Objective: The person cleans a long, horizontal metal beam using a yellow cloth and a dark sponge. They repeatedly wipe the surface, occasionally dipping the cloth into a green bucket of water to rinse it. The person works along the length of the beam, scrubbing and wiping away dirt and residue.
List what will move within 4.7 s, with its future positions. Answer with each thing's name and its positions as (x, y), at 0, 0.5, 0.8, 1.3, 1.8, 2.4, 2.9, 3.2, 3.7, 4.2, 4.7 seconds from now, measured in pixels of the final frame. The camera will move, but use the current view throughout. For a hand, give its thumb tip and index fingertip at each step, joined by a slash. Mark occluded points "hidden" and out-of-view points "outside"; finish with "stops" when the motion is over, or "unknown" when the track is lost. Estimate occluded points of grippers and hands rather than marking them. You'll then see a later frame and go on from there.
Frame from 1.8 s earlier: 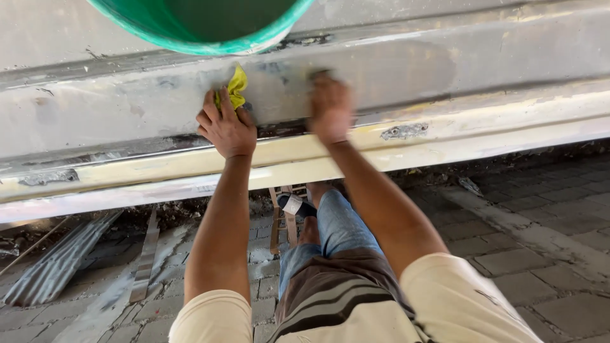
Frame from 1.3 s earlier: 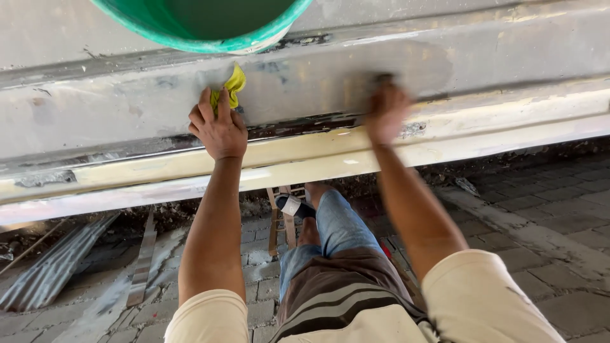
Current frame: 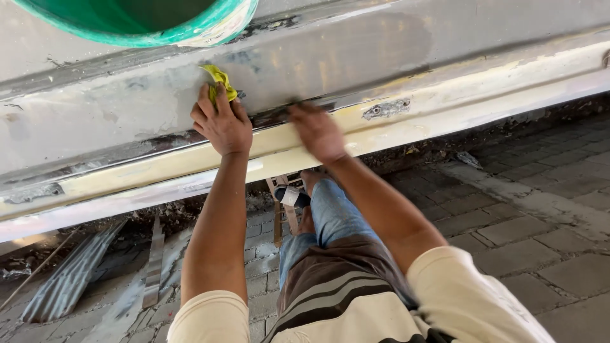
yellow cloth: (220, 84) (257, 86) (206, 82) (203, 92) (205, 96) (201, 86) (203, 82) (203, 87) (204, 87) (204, 85) (209, 84)
dark sponge: (297, 108) (291, 103) (400, 47) (366, 42) (289, 64) (267, 76) (311, 25) (357, 16) outside (319, 21) (258, 62)
left hand: (236, 102)/(221, 85) (266, 102)/(260, 87) (210, 100)/(198, 86) (211, 100)/(191, 80) (213, 101)/(188, 81) (210, 100)/(192, 83) (213, 96)/(195, 80) (213, 97)/(195, 80) (213, 98)/(193, 80) (214, 97)/(194, 81) (216, 100)/(198, 83)
right hand: (297, 123)/(292, 112) (299, 117)/(295, 106) (389, 52)/(400, 41) (358, 55)/(366, 41) (293, 87)/(287, 75) (276, 88)/(271, 73) (305, 44)/(313, 18) (351, 36)/(356, 16) (339, 20)/outside (315, 41)/(315, 32) (267, 81)/(264, 72)

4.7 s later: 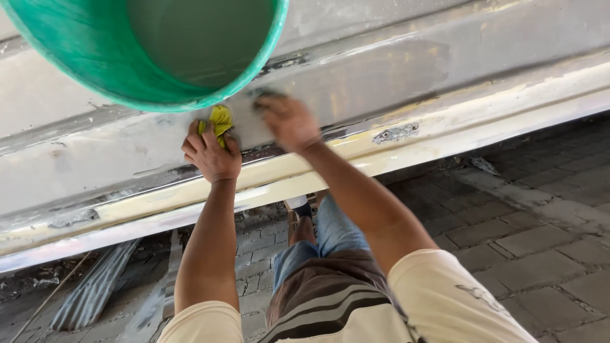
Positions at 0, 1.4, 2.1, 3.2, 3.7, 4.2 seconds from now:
yellow cloth: (220, 122) (227, 118) (307, 103) (213, 125) hidden hidden
dark sponge: (264, 100) (411, 80) (408, 79) (290, 99) hidden hidden
left hand: (227, 136)/(211, 122) (227, 128)/(215, 114) (298, 125)/(300, 106) (229, 127)/(201, 102) unknown
right hand: (273, 116)/(270, 108) (402, 87)/(409, 76) (397, 88)/(403, 77) (289, 110)/(289, 96) unknown

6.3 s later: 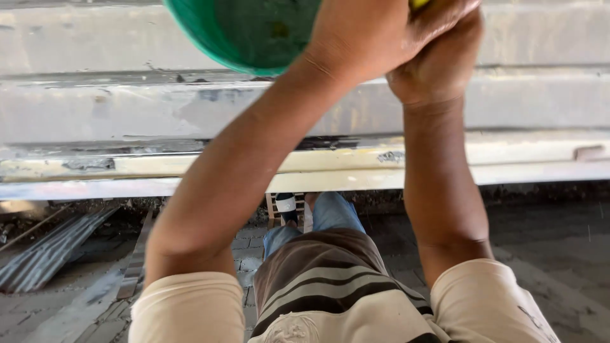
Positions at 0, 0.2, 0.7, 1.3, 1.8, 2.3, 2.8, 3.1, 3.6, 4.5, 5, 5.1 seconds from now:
yellow cloth: hidden (448, 48) (370, 105) (359, 96) (340, 105) (309, 118) (359, 110) (358, 113) (352, 114) (313, 114) stops
dark sponge: hidden (425, 97) (413, 83) (277, 120) (254, 127) (247, 115) (286, 122) (297, 121) (302, 121) (285, 99) (300, 108) (251, 102)
right hand: outside/(426, 15) (458, 56)/(441, 48) (410, 88)/(419, 74) (341, 107)/(366, 84) (346, 119)/(346, 96) (312, 134)/(314, 112) (348, 126)/(354, 103) (351, 124)/(360, 105) (346, 123)/(354, 105) (310, 129)/(309, 111) stops

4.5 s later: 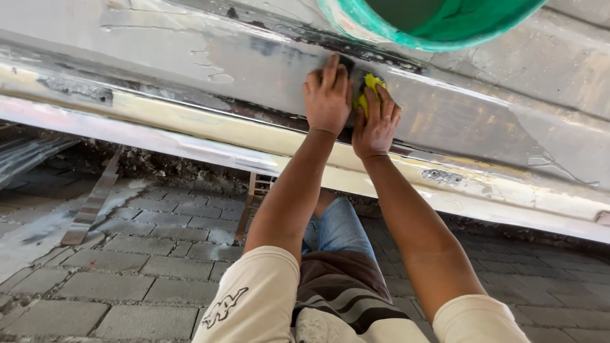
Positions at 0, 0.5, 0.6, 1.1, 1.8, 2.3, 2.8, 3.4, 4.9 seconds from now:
yellow cloth: (371, 94) (374, 96) (370, 97) (367, 98) (367, 97) (369, 101) (374, 104) (391, 112) (390, 114)
dark sponge: (342, 68) (356, 83) (303, 60) (312, 62) (280, 59) (305, 99) (310, 107) (344, 128) (362, 105)
left hand: (338, 78)/(329, 64) (346, 95)/(345, 84) (306, 81)/(302, 73) (314, 83)/(314, 71) (299, 77)/(293, 69) (312, 111)/(308, 102) (315, 115)/(311, 106) (339, 135)/(334, 131) (350, 111)/(352, 102)
right hand: (361, 110)/(368, 89) (364, 108)/(373, 87) (363, 109)/(373, 87) (359, 114)/(367, 91) (359, 114)/(369, 89) (362, 114)/(371, 91) (366, 115)/(378, 93) (384, 122)/(397, 103) (382, 124)/(398, 105)

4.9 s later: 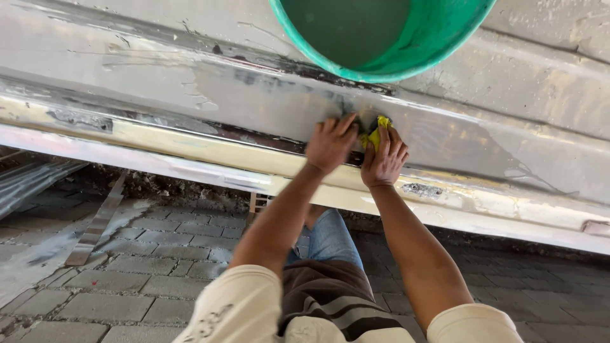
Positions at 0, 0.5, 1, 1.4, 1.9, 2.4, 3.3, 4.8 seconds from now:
dark sponge: (351, 126) (358, 115) (348, 99) (357, 100) (308, 111) (255, 88) (254, 92) (308, 134)
left hand: (340, 131)/(342, 123) (351, 123)/(350, 114) (342, 105)/(335, 95) (355, 111)/(349, 104) (311, 120)/(301, 109) (273, 100)/(263, 95) (277, 107)/(270, 96) (310, 145)/(308, 138)

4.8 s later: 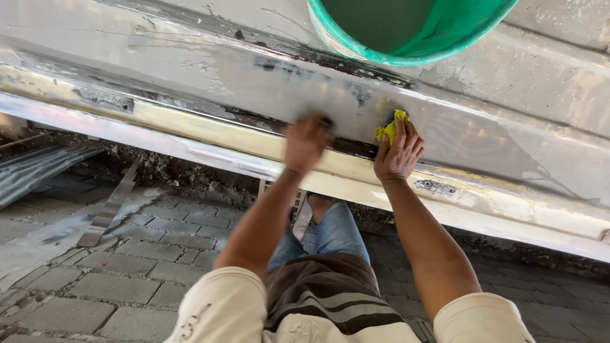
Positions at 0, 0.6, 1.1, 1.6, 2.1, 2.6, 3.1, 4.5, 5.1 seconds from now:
dark sponge: (321, 124) (265, 119) (261, 120) (246, 110) (255, 98) (252, 92) (266, 81) (314, 104) (291, 97)
left hand: (323, 135)/(322, 127) (286, 127)/(278, 121) (280, 123)/(274, 122) (269, 115)/(265, 108) (279, 109)/(270, 101) (270, 97)/(270, 89) (297, 94)/(292, 85) (308, 120)/(309, 112) (296, 109)/(296, 104)

